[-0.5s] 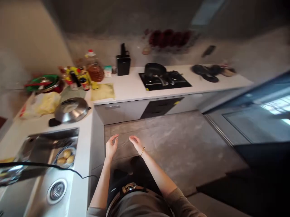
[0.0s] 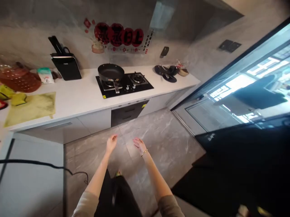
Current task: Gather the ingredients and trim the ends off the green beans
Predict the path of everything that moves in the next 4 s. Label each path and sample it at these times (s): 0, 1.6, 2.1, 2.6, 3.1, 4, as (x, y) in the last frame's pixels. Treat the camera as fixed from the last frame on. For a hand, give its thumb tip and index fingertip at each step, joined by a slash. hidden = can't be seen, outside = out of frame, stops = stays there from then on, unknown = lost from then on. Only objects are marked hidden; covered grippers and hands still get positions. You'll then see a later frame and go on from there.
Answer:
blue-and-white patterned bowl: hidden (134, 112) (135, 114) (138, 110) (141, 110) (41, 186)
black dish drawer: (129, 109) (138, 122) (138, 124) (138, 123) (134, 109) hidden
left hand: (116, 137)/(118, 136) (133, 117)/(135, 116) (133, 118)/(134, 119) (137, 114)/(138, 116) (140, 116)/(142, 116) (64, 179)/(55, 180)
right hand: (135, 140)/(135, 138) (140, 124)/(141, 126) (140, 126)/(141, 128) (139, 124)/(140, 126) (144, 110)/(141, 112) (58, 171)/(53, 175)

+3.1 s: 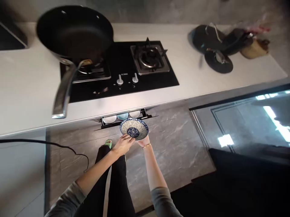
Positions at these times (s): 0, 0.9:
blue-and-white patterned bowl: (134, 128) outside
left hand: (129, 142)/(133, 142) outside
right hand: (141, 129)/(135, 129) outside

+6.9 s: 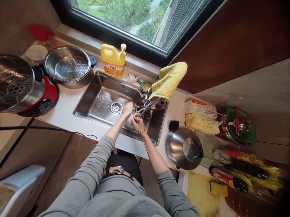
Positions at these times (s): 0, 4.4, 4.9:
blue-and-white patterned bowl: (131, 119) (119, 129) (100, 145)
left hand: (131, 103)/(133, 105) (108, 129)/(108, 129) (110, 137)/(112, 136)
right hand: (131, 120)/(130, 120) (126, 124)/(128, 126) (120, 139)/(120, 135)

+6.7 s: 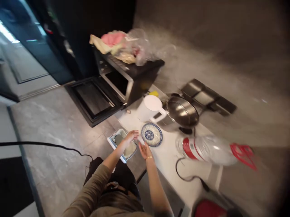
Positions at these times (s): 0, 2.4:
left hand: (140, 133)/(139, 132) outside

